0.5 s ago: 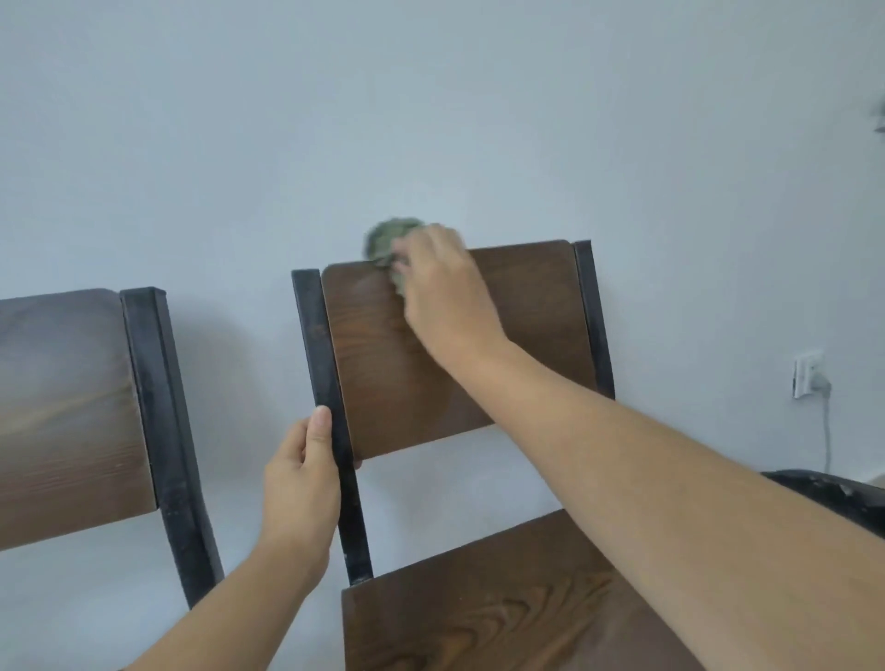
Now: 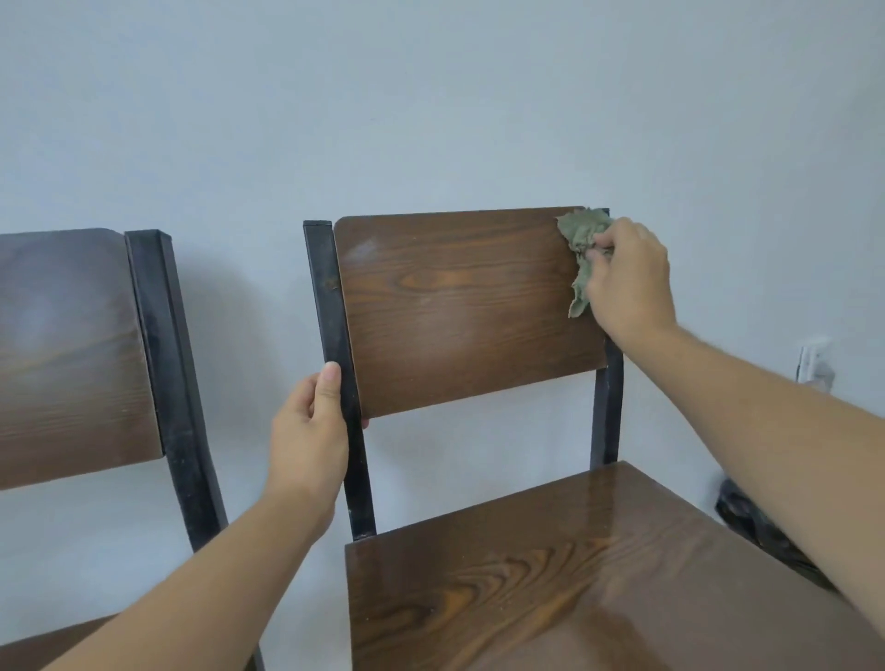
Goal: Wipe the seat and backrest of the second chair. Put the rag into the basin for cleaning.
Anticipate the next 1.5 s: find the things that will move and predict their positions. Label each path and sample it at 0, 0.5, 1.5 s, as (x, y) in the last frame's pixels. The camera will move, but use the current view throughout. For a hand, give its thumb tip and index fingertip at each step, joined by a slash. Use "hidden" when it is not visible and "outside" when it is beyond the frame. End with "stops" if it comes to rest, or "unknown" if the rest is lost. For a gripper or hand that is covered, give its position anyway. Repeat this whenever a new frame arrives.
green rag: (582, 246) (451, 362) hidden
right hand: (601, 252)/(599, 248) (467, 376)/(464, 373) unknown

